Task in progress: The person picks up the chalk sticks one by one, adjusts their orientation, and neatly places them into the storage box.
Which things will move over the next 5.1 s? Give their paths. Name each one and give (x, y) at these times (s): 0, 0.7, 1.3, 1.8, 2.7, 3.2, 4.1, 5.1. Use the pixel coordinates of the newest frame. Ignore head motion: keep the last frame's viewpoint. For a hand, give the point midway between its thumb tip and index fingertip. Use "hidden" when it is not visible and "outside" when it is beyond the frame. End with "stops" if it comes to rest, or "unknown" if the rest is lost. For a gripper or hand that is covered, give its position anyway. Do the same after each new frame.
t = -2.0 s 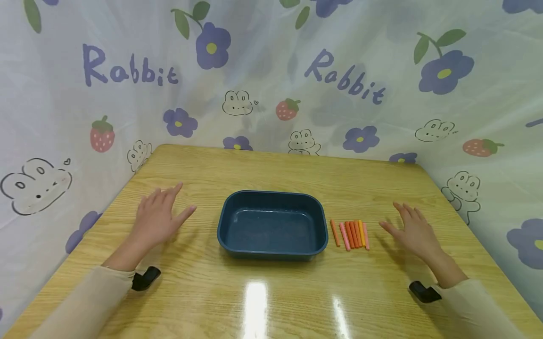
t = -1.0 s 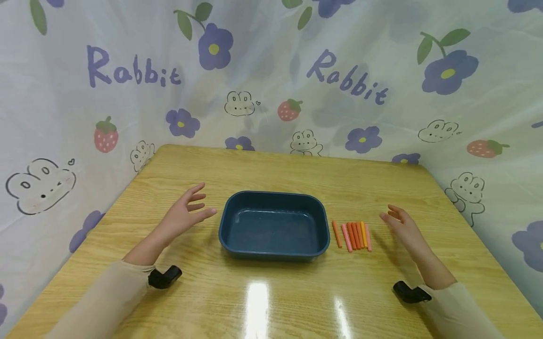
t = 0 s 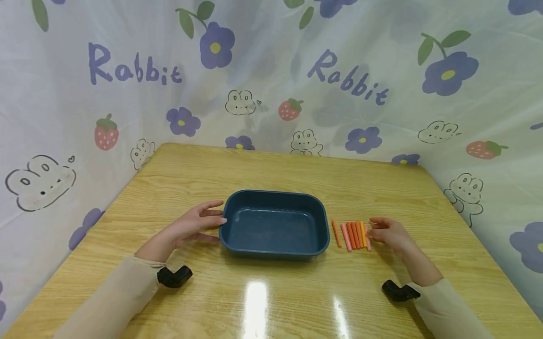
pink chalk stick: (368, 236) (366, 236) (367, 230) (361, 220) (345, 204) (334, 196) (315, 190) (283, 192)
right hand: (362, 227) (359, 232) (361, 222) (356, 212) (340, 197) (328, 190) (309, 185) (275, 187)

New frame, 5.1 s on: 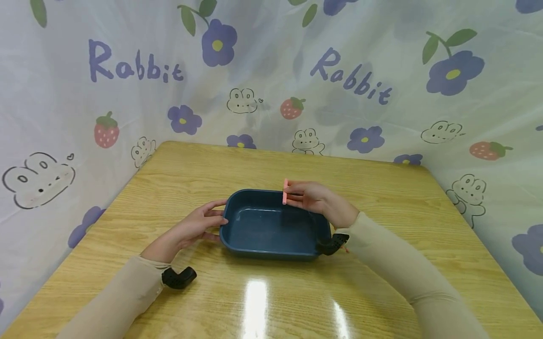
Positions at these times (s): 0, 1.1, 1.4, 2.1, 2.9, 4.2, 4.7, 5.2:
pink chalk stick: (285, 192) (246, 210) (244, 214) (244, 222) stops
right hand: (276, 186) (236, 209) (232, 214) (233, 216) (248, 202) (307, 213) (326, 219) (344, 222)

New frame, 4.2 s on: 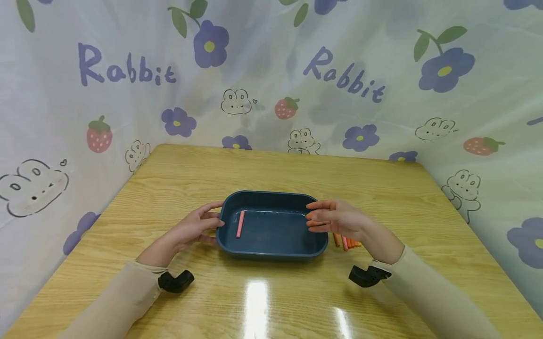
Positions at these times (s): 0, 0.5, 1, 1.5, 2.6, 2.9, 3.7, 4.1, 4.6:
yellow chalk stick: (354, 224) (354, 224) (354, 224) (354, 224) (357, 232) (357, 231) (349, 217) (344, 212) (337, 206)
right hand: (302, 212) (322, 218) (339, 221) (354, 223) (349, 229) (349, 226) (345, 211) (340, 207) (332, 201)

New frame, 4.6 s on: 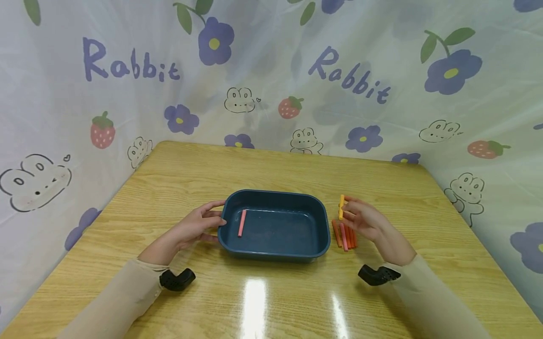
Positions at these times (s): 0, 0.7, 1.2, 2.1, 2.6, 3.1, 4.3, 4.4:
yellow chalk stick: (342, 207) (318, 195) (303, 193) (274, 196) (262, 206) (253, 210) (245, 222) (245, 222)
right hand: (336, 202) (313, 191) (297, 188) (265, 192) (251, 203) (243, 211) stops

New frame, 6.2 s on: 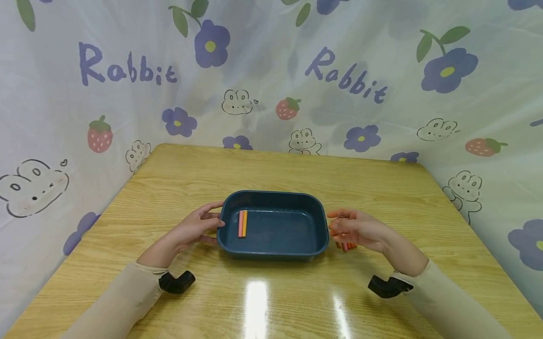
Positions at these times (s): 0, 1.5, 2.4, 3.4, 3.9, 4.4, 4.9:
orange chalk stick: hidden (353, 233) (353, 232) (344, 212) (330, 203) (319, 198) (302, 196)
right hand: (322, 222) (346, 228) (344, 225) (338, 208) (325, 199) (312, 194) (294, 191)

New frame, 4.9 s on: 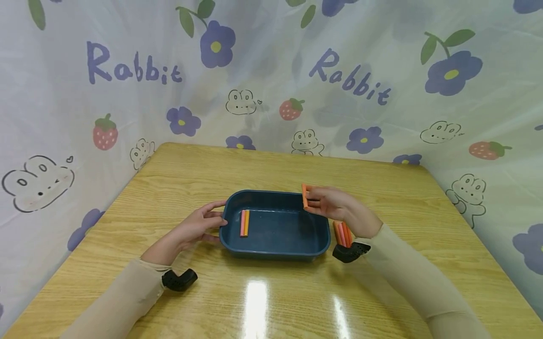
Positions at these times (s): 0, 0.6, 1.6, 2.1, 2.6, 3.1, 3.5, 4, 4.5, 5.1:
orange chalk stick: (305, 196) (282, 196) (258, 213) (251, 222) stops
right hand: (297, 192) (273, 192) (247, 215) (243, 221) (244, 210) (258, 201) (280, 200) (305, 204) (326, 208) (343, 218)

